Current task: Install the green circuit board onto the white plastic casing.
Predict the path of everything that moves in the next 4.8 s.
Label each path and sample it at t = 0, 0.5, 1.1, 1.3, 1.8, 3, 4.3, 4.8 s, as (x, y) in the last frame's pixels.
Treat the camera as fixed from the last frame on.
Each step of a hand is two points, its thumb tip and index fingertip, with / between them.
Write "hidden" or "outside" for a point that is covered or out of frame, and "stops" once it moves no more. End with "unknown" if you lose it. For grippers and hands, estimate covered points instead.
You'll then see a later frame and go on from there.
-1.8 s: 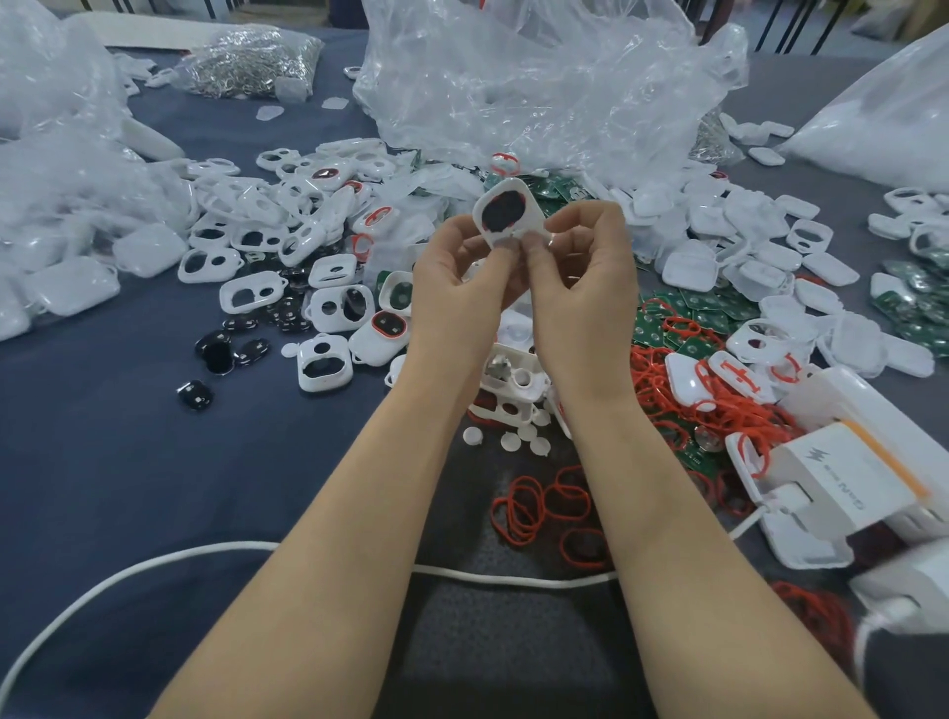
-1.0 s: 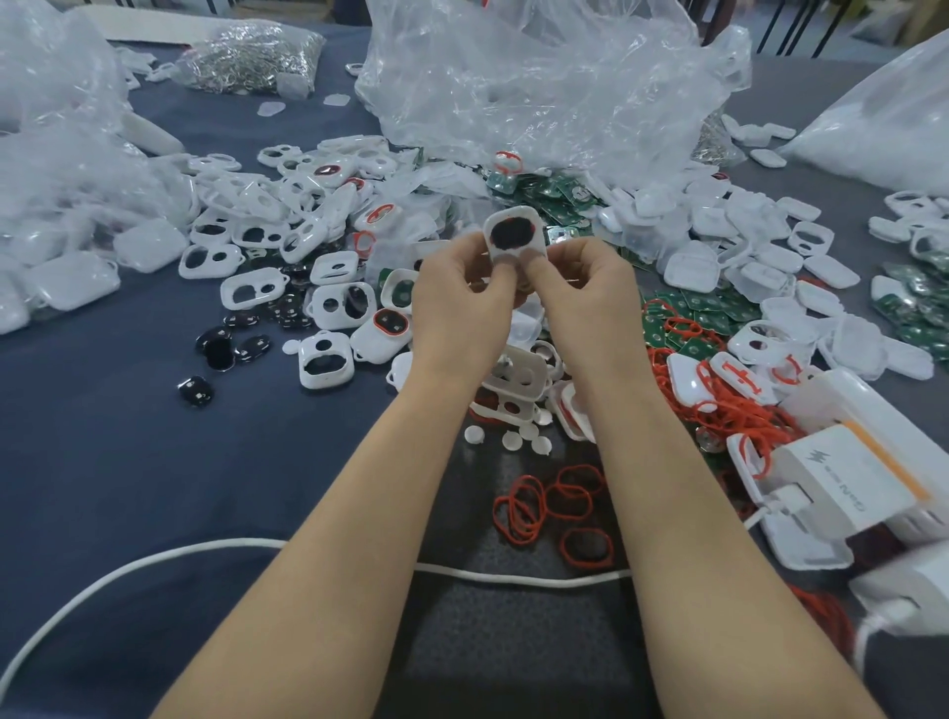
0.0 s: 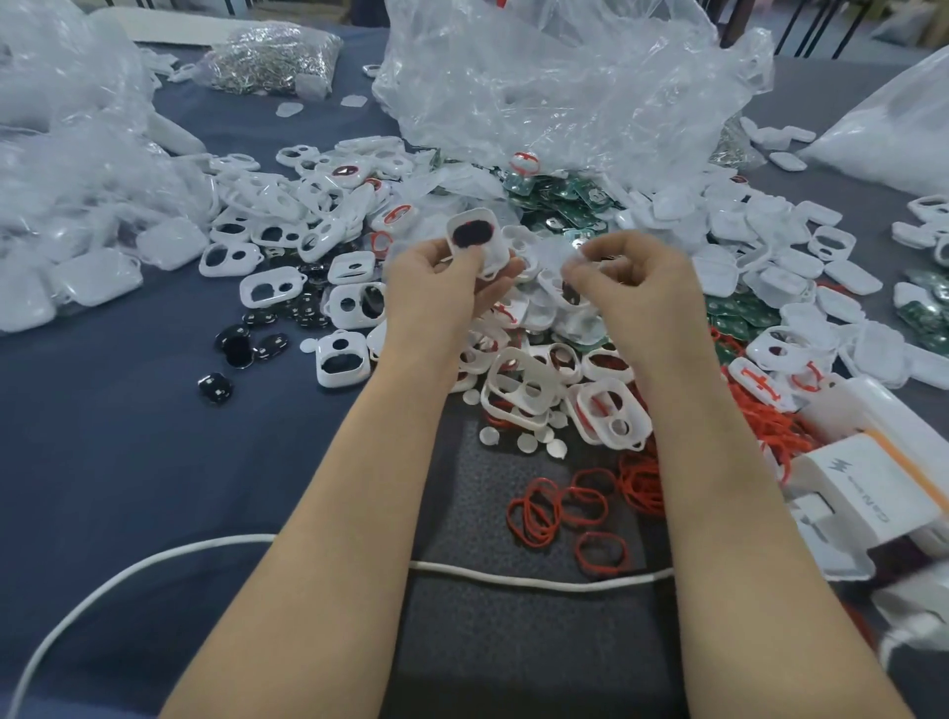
white plastic casing with black oval window: (477, 242) (503, 252) (513, 255) (517, 256) (529, 251) (482, 242) (485, 236) (491, 246)
translucent plastic insert: (575, 268) (560, 243) (570, 242) (574, 243) (539, 245) (481, 238) (484, 232) (490, 241)
left hand: (480, 252)/(493, 245) (487, 243)/(506, 250) (495, 243)/(515, 252) (500, 259)/(515, 251) (529, 267)/(528, 251) (477, 244)/(484, 227) (488, 236)/(487, 219) (492, 248)/(489, 230)
right hand: (563, 259)/(570, 261) (585, 244)/(577, 221) (578, 247)/(577, 211) (592, 234)/(596, 232) (551, 243)/(554, 246) (663, 252)/(646, 232) (623, 289)/(623, 280) (586, 293)/(588, 276)

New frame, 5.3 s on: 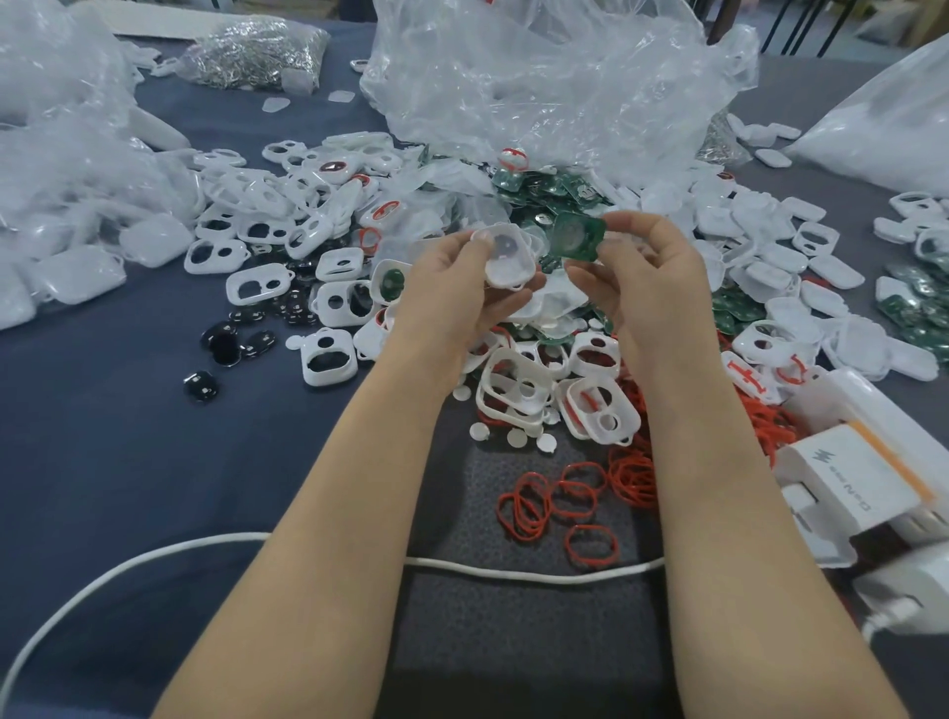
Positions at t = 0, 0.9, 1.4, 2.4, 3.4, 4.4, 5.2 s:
white plastic casing with black oval window: (504, 256) (538, 285) (536, 281) (537, 270) (532, 273) (463, 240) (458, 242)
green circuit board: (575, 236) (541, 278) (536, 275) (534, 261) (527, 264) (461, 237) (457, 239)
empty white casing shell: (517, 379) (517, 379) (517, 379) (517, 379) (517, 379) (530, 306) (547, 282)
left hand: (487, 242)/(499, 241) (518, 272)/(551, 261) (523, 266)/(550, 260) (537, 270)/(548, 240) (528, 278)/(544, 248) (464, 240)/(463, 216) (460, 242)/(454, 215)
right hand: (599, 245)/(599, 218) (556, 253)/(538, 251) (551, 248)/(531, 239) (551, 242)/(535, 245) (542, 249)/(526, 253) (531, 285)/(536, 295) (573, 285)/(552, 240)

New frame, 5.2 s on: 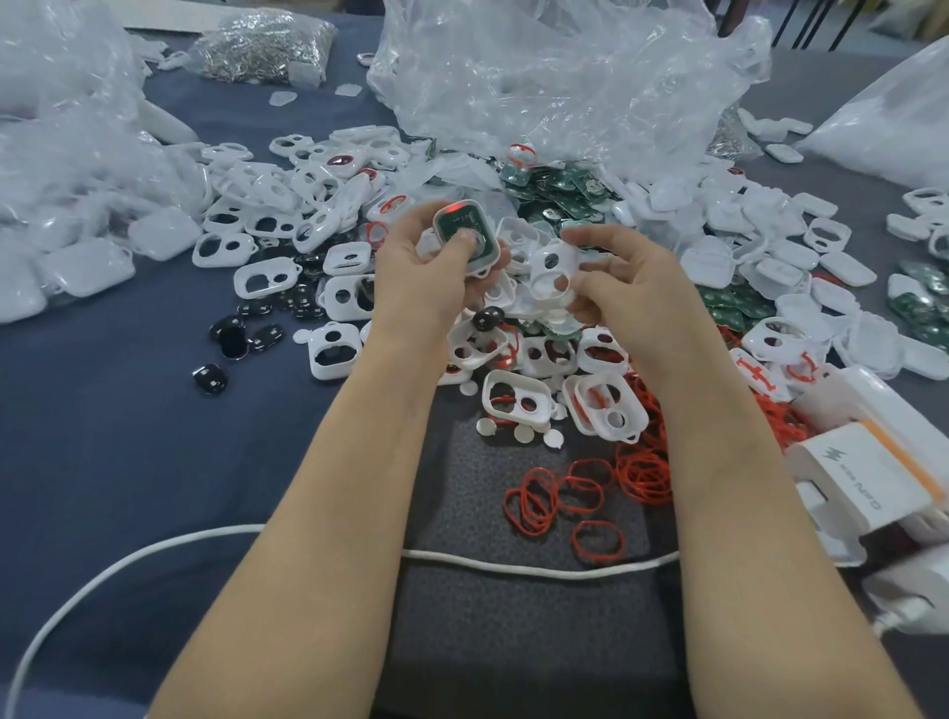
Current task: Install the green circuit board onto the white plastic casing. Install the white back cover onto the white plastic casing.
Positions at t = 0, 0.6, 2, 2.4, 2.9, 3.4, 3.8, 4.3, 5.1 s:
white plastic casing with black oval window: (466, 237) (440, 225) (493, 248) (500, 251) (506, 254) (510, 256) (530, 278) (541, 289) (530, 265)
green circuit board: (464, 234) (437, 221) (492, 243) (499, 247) (506, 249) (510, 252) (522, 272) hidden hidden
white back cover: hidden hidden (653, 274) (542, 231) (579, 229) (572, 222) (552, 264) (545, 280) (533, 256)
empty white casing shell: (555, 277) (586, 305) (586, 305) (586, 305) (586, 305) (586, 305) (586, 305) hidden hidden
left hand: (467, 237)/(462, 209) (440, 227)/(428, 208) (489, 244)/(491, 229) (475, 249)/(498, 230) (483, 249)/(504, 231) (487, 232)/(504, 232) (511, 238)/(531, 256) (521, 273)/(549, 264) (511, 248)/(528, 233)
right hand: (580, 281)/(560, 235) (644, 267)/(669, 249) (661, 282)/(670, 257) (549, 231)/(549, 213) (598, 226)/(586, 213) (590, 227)/(593, 189) (572, 236)/(556, 226) (559, 243)/(536, 242) (560, 233)/(553, 221)

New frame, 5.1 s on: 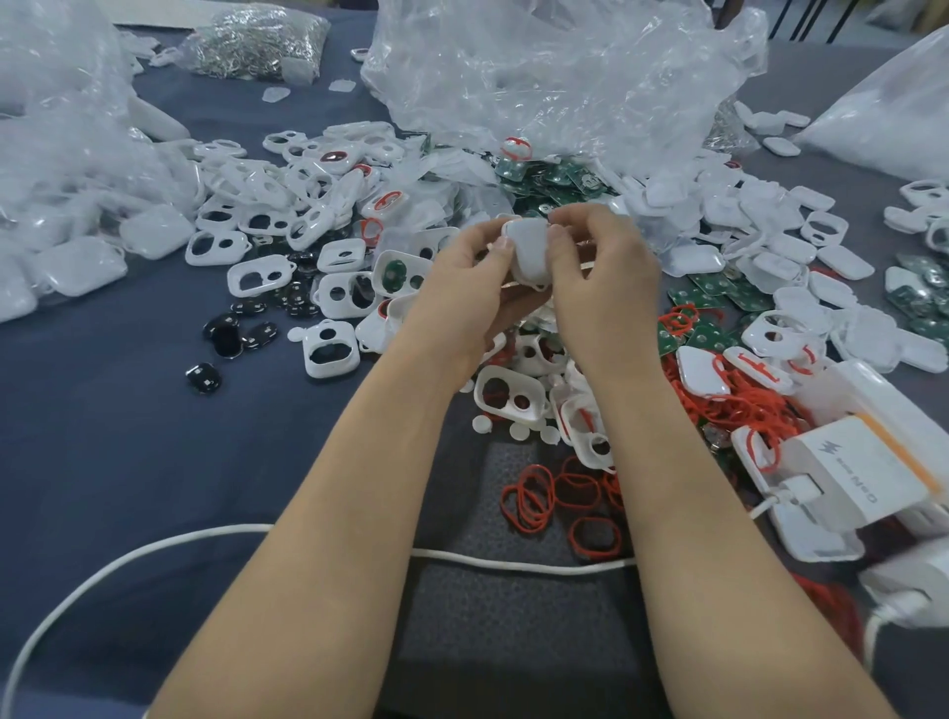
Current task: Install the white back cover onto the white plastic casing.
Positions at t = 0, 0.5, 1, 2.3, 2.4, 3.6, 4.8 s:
white plastic casing with black oval window: (526, 259) (491, 237) (499, 252) (548, 242) (535, 231) (533, 233) (526, 234)
white back cover: (529, 251) (493, 228) (499, 244) (550, 235) (536, 223) hidden hidden
left hand: (507, 243)/(524, 228) (473, 224)/(479, 218) (483, 230)/(495, 219) (538, 239)/(551, 246) (502, 208)/(530, 236) (530, 230)/(502, 200) (517, 226)/(530, 226)
right hand: (556, 228)/(549, 216) (492, 246)/(502, 226) (515, 229)/(514, 220) (567, 206)/(545, 204) (538, 214)/(524, 204) (554, 232)/(561, 220) (538, 224)/(529, 229)

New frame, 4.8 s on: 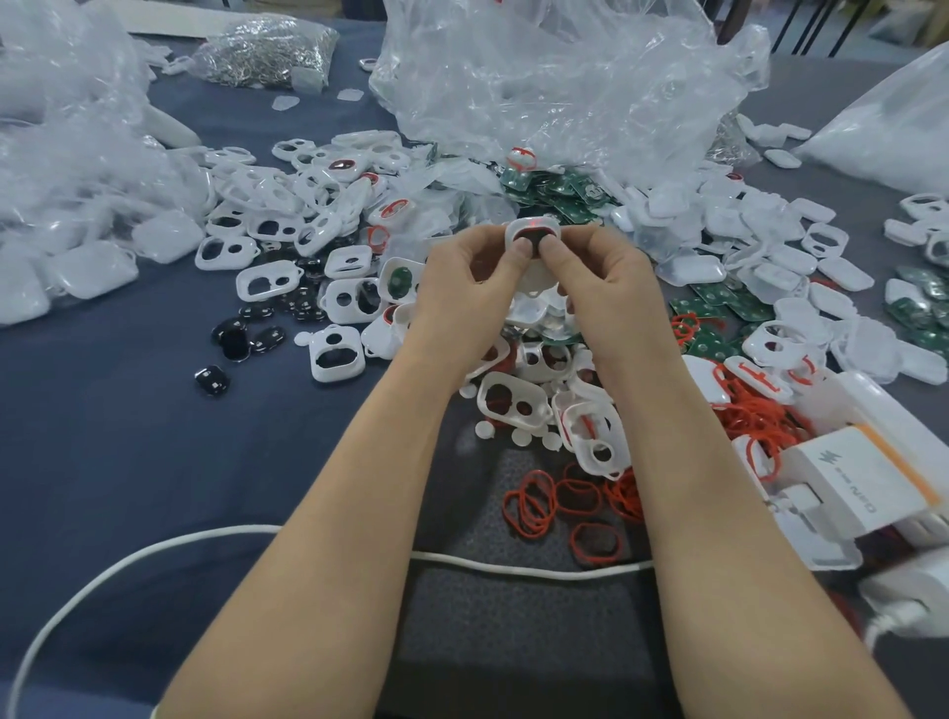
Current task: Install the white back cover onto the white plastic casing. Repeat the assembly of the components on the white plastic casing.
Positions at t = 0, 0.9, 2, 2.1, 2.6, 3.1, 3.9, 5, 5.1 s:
white plastic casing with black oval window: (532, 245) (528, 251) (532, 240) (533, 240) (524, 242) (537, 246) (58, 177) hidden hidden
white plastic casing with open holes: hidden hidden hidden hidden hidden hidden hidden (253, 184) (334, 184)
left hand: (524, 237)/(536, 236) (517, 234)/(522, 242) (520, 222)/(536, 223) (524, 223)/(538, 226) (517, 230)/(524, 234) (533, 244)/(539, 241) (7, 201)/outside (168, 179)/(201, 194) (243, 157)/(323, 226)
right hand: (544, 235)/(535, 240) (537, 241)/(533, 245) (524, 263)/(532, 251) (524, 262)/(530, 251) (519, 261)/(518, 254) (544, 242)/(540, 238) (111, 198)/(100, 171) (279, 158)/(279, 187) (336, 141)/(333, 159)

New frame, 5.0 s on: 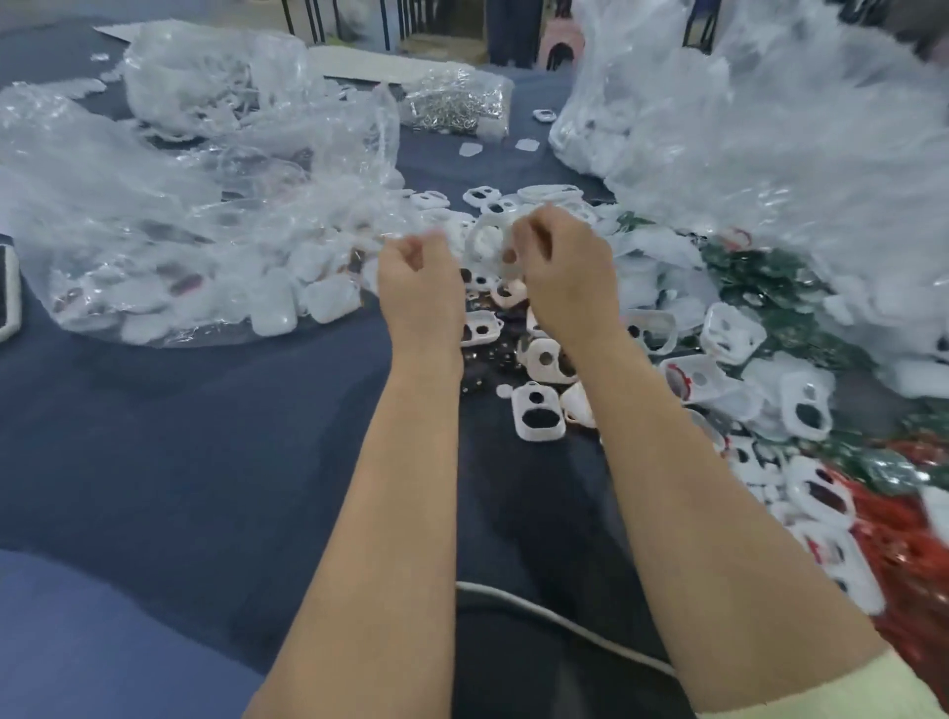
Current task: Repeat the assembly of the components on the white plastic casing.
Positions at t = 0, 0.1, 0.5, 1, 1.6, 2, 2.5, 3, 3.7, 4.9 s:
white plastic casing with open holes: (491, 242) (577, 255) (720, 302) (689, 297) (657, 281) (671, 283) (708, 300) (743, 320) (750, 317) (768, 328)
small red-rimmed white button: hidden hidden hidden hidden hidden hidden (744, 391) (805, 320) (764, 329) (774, 345)
left hand: (424, 232)/(441, 245) (495, 221)/(547, 288) (699, 307)/(721, 303) (684, 295)/(673, 281) (652, 288)/(646, 284) (674, 288)/(653, 279) (695, 307)/(702, 295) (727, 321)/(741, 316) (734, 319)/(757, 327) (756, 338)/(765, 340)
right hand: (521, 222)/(511, 246) (594, 218)/(580, 231) (788, 335)/(789, 318) (702, 413)/(691, 378) (764, 375)/(737, 358) (697, 439)/(697, 420) (744, 382)/(740, 371) (810, 334)/(803, 321) (779, 340)/(762, 335) (788, 343)/(790, 350)

